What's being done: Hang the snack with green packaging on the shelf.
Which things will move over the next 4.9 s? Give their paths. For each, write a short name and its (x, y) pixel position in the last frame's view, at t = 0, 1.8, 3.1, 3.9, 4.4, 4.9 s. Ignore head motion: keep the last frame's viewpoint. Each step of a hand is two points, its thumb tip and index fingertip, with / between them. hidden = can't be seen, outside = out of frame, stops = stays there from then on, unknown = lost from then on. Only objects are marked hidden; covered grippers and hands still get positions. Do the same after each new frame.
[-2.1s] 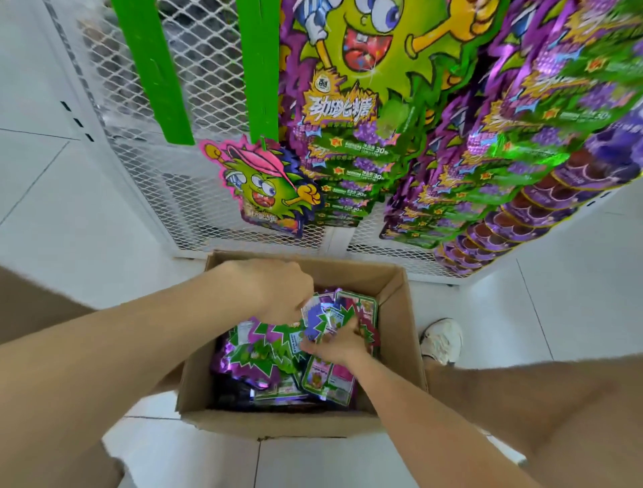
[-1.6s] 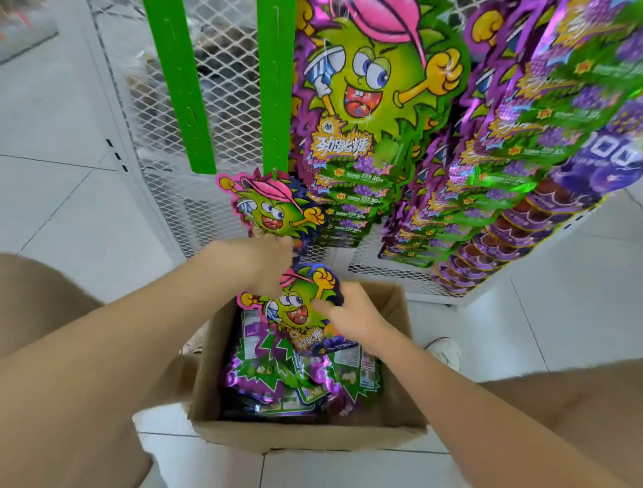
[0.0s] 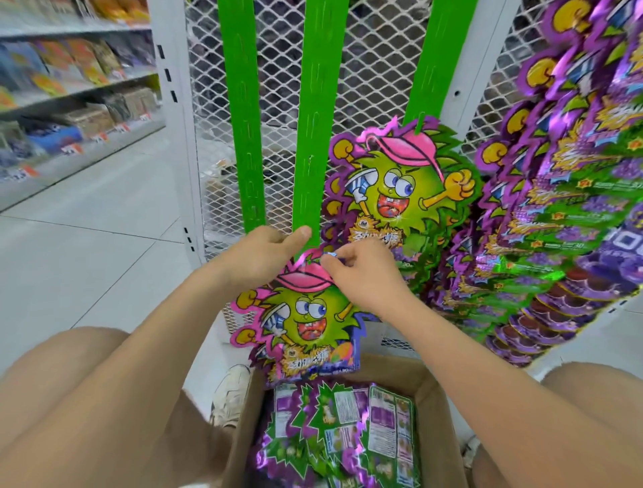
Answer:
pink and blue cartoon candy packet: (306, 320) (308, 287) (308, 287) hidden hidden hidden
pink and blue cartoon candy packet: hidden (313, 409) (357, 293) (317, 301) (321, 269) (321, 269)
left hand: (311, 225)/(286, 246) (295, 372)/(299, 341) (339, 208)/(320, 232) (322, 215)/(290, 249) (313, 305)/(318, 296) unknown
right hand: (325, 253)/(344, 279) (352, 364)/(354, 385) (360, 239)/(358, 236) (330, 232)/(342, 251) (332, 338)/(335, 344) (366, 473)/(362, 417)

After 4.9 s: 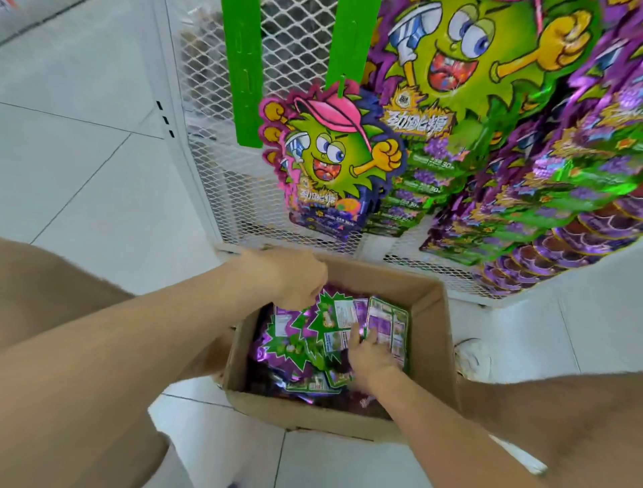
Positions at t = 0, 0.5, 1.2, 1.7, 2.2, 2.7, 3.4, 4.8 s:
green and purple cartoon candy packet: (385, 337) (375, 333) (491, 90) outside outside outside (562, 34) (560, 11)
right hand: (360, 371)/(359, 324) (373, 319)/(368, 296) outside outside outside outside outside outside

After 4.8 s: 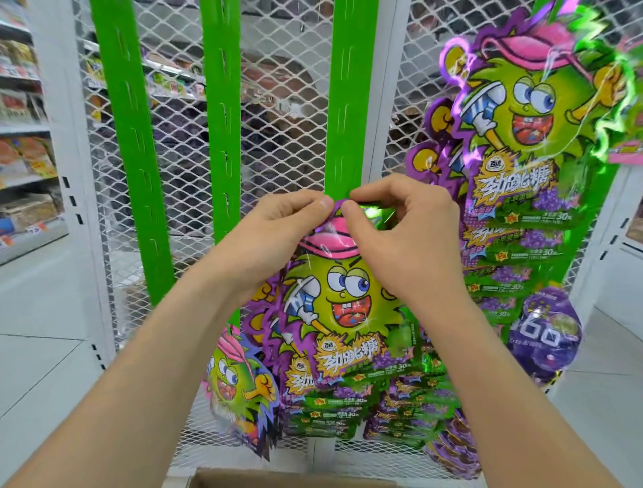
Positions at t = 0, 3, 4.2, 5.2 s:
green and purple cartoon candy packet: (347, 294) (308, 299) (308, 299) hidden
green and purple cartoon candy packet: hidden outside (356, 239) (326, 260)
left hand: (331, 207)/(346, 225) (252, 478)/(243, 453) (337, 135)/(336, 172) (279, 446)/(285, 442)
right hand: (346, 201)/(350, 197) (294, 466)/(289, 461) (347, 125)/(373, 159) (309, 487)/outside

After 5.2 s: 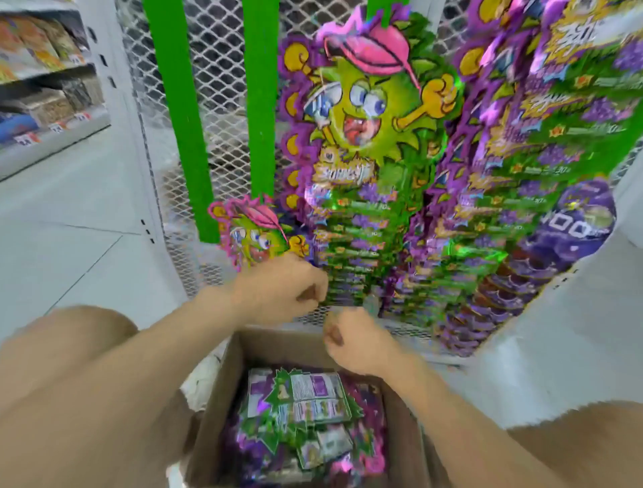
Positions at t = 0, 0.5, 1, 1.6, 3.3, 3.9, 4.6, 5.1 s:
green and purple cartoon candy packet: (306, 400) (305, 400) (285, 367) (339, 217) (376, 69) stops
pink and blue cartoon candy packet: hidden hidden (309, 427) (309, 427) (309, 427) (318, 412) (277, 324) (281, 261)
right hand: (333, 337)/(345, 346) (315, 449)/(291, 399) (322, 342)/(326, 351) (374, 164)/(364, 142) (306, 334)/(309, 340) (309, 448)/(304, 389) (334, 317)/(339, 326) (288, 213)/(293, 211)

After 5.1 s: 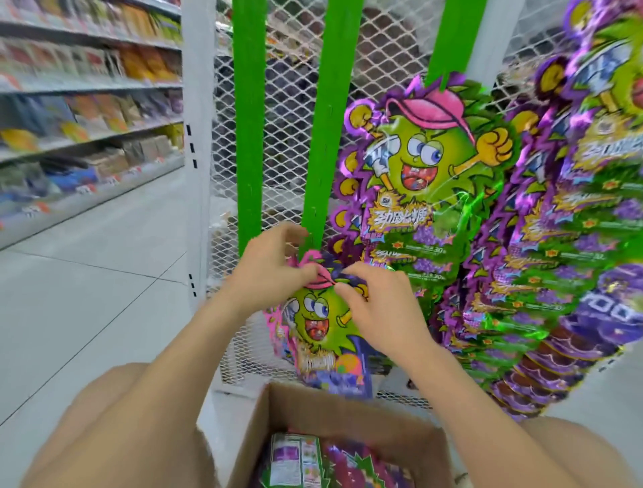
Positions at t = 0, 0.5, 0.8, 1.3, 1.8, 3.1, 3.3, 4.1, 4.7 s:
pink and blue cartoon candy packet: (323, 327) (319, 313) (303, 310) (304, 314) (304, 319) (315, 295) stops
green and purple cartoon candy packet: (294, 465) (294, 465) (294, 465) (294, 465) (294, 465) outside (278, 484) (349, 404) (500, 131)
left hand: (319, 266)/(310, 239) (300, 231)/(302, 247) (300, 233)/(304, 264) (301, 237)/(308, 256) (309, 239)/(314, 257) unknown
right hand: (336, 283)/(339, 280) (334, 266)/(342, 278) (317, 244)/(327, 265) (320, 254)/(334, 277) (322, 254)/(334, 270) outside outside (364, 337)/(377, 359) (486, 33)/(500, 11)

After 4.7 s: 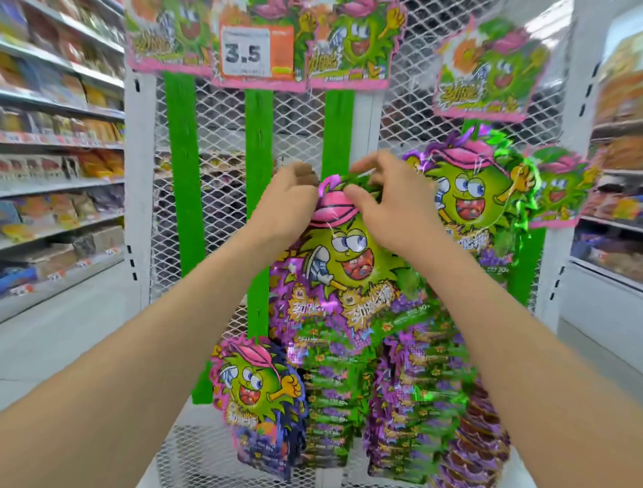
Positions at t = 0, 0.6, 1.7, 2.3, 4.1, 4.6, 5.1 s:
green and purple cartoon candy packet: (354, 257) (363, 221) (366, 214) (332, 244) hidden hidden hidden
left hand: (311, 203)/(315, 177) (344, 149)/(339, 173) (347, 143)/(341, 170) (321, 178)/(321, 167) unknown
right hand: (344, 185)/(351, 171) (351, 144)/(362, 134) (361, 132)/(368, 126) (353, 180)/(363, 171) outside outside outside

